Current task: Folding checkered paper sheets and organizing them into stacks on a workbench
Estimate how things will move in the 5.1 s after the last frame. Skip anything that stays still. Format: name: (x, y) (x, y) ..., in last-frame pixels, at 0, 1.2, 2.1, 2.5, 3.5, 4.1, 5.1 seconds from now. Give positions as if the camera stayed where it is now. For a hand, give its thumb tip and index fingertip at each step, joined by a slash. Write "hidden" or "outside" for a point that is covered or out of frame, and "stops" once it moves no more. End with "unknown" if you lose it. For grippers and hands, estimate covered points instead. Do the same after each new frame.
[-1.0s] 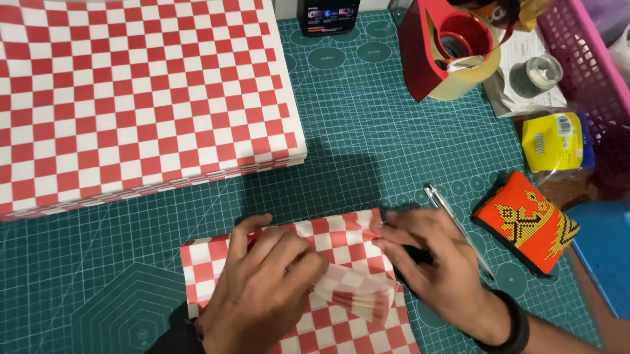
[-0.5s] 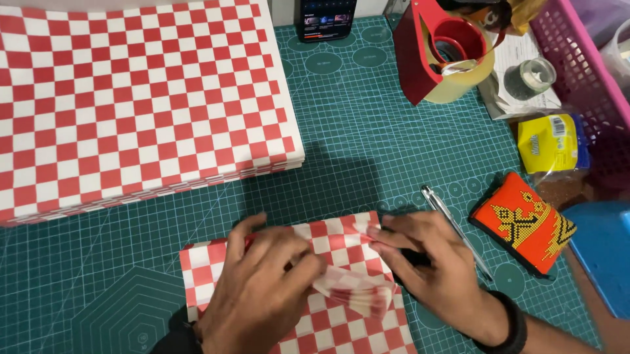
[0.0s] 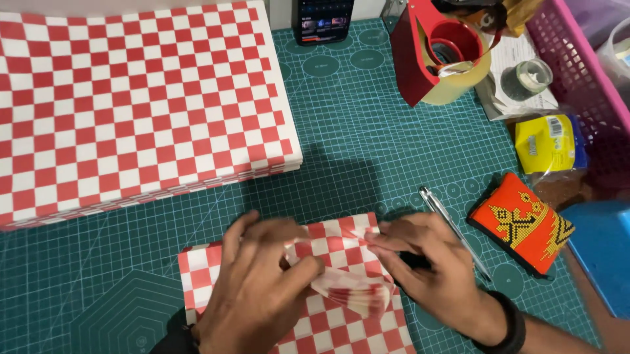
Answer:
left hand: (304, 271)/(309, 275) (288, 266)/(308, 271) (297, 264)/(313, 270) (297, 263)/(316, 266) (297, 263)/(310, 263) (304, 264)/(312, 273) (317, 273)/(315, 268)
right hand: (376, 256)/(383, 232) (382, 250)/(390, 225) (380, 250)/(386, 228) (388, 250)/(392, 234) (382, 247)/(386, 222) (374, 255)/(377, 232) (384, 255)/(385, 237)

